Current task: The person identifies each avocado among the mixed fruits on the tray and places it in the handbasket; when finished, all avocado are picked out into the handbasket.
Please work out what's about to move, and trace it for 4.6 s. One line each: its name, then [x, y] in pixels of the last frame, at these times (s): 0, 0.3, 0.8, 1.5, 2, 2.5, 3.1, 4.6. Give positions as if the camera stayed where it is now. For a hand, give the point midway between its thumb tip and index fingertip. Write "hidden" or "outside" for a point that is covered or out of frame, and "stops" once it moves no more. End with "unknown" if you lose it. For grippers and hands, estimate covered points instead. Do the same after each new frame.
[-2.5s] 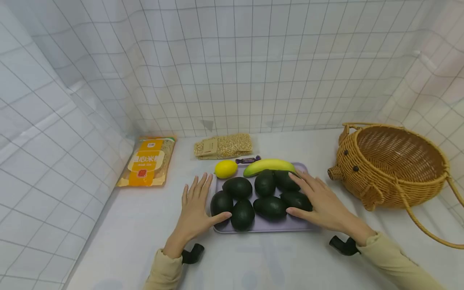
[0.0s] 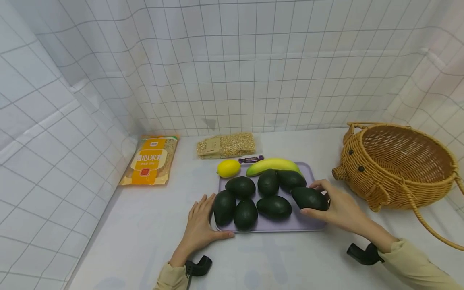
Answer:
dark green avocado: [310, 199] [313, 190] [327, 171] [358, 153] [381, 141] [398, 133] [399, 139] [384, 158]
right hand: [299, 199] [302, 191] [319, 172] [349, 155] [370, 142] [390, 132] [391, 134] [384, 147]

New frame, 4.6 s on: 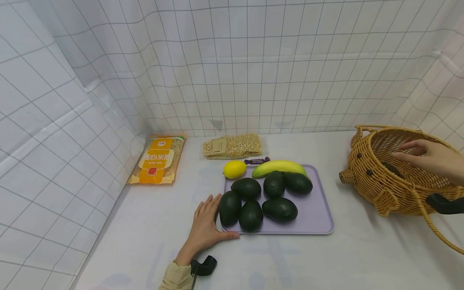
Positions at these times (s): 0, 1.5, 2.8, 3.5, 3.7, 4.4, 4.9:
dark green avocado: [298, 183] [298, 183] [298, 182] [303, 188] [304, 191] [314, 182] [328, 166]
right hand: [393, 151] [299, 172] [287, 181] [293, 187] [295, 189] [305, 179] [319, 163]

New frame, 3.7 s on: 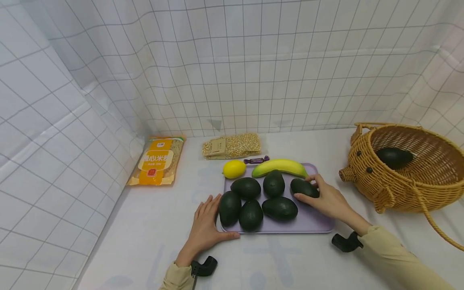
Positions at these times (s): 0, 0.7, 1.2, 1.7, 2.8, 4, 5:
dark green avocado: [304, 189] [315, 180] [328, 164] [358, 145] [418, 134] [408, 140] hidden
right hand: [295, 187] [305, 177] [319, 161] [351, 142] [412, 128] [402, 135] [358, 154]

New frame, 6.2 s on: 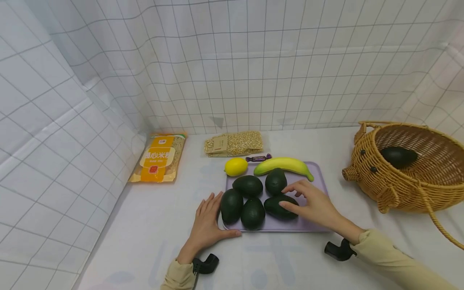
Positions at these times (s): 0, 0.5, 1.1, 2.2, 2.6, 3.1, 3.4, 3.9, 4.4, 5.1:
dark green avocado: [281, 207] [282, 206] [285, 209] [298, 207] [305, 198] [315, 184] [323, 175] [347, 159] [378, 145] [409, 135]
right hand: [275, 199] [269, 204] [272, 208] [285, 204] [293, 195] [303, 181] [311, 173] [337, 157] [367, 143] [403, 131]

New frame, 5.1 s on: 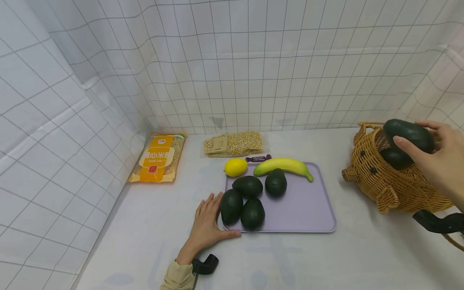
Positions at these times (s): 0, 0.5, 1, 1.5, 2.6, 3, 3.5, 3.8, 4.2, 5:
dark green avocado: [409, 137] [414, 139] [411, 141] [408, 147] [418, 176] stops
dark green avocado: [276, 183] [276, 183] [276, 183] [276, 183] [276, 183] [276, 183] [276, 183] [276, 182] [276, 182] [284, 193]
right hand: [403, 132] [405, 134] [402, 137] [402, 139] [297, 167] [274, 168] [265, 171] [263, 172] [264, 175] [271, 191]

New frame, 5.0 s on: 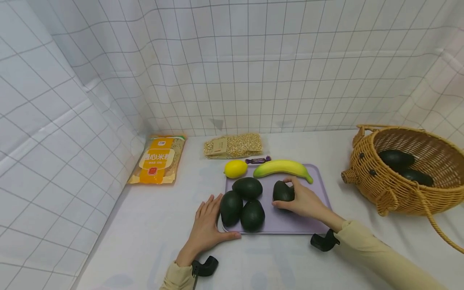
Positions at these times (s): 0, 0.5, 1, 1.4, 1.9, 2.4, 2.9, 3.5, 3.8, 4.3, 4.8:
dark green avocado: [283, 194] [293, 198] [307, 191] [320, 182] [347, 161] [387, 140] [418, 134] [417, 145] [415, 148] [417, 176] [417, 176]
right hand: [271, 192] [279, 195] [291, 190] [305, 184] [331, 162] [379, 139] [413, 126] [409, 134] [406, 139] [397, 143] [333, 170]

